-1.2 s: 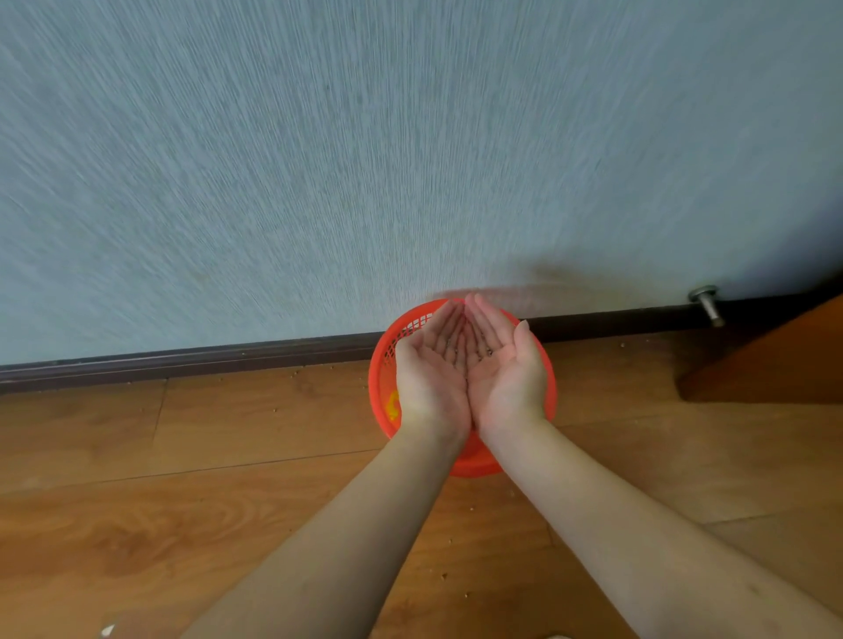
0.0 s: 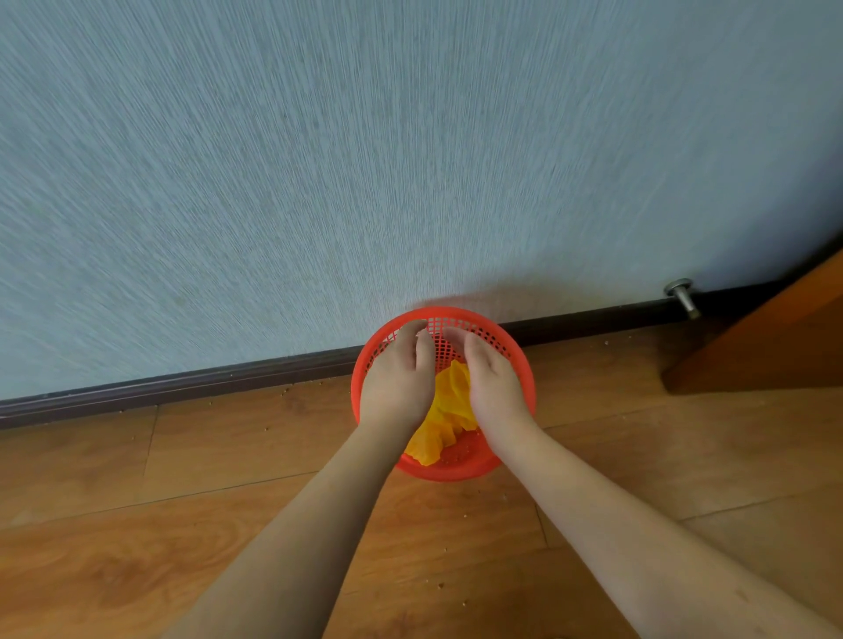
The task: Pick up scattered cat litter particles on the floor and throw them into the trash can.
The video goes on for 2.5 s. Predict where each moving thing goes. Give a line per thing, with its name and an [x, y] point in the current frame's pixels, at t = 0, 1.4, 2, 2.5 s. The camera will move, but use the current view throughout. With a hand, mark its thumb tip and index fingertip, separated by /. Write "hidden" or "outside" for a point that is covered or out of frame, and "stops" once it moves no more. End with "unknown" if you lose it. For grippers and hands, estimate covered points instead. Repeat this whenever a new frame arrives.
left hand: [421, 331]/[430, 323] [406, 345]/[400, 342] [406, 351]/[398, 328] [419, 364]/[392, 323]
right hand: [468, 335]/[443, 328] [442, 373]/[464, 327] [442, 374]/[459, 345] [445, 380]/[457, 332]

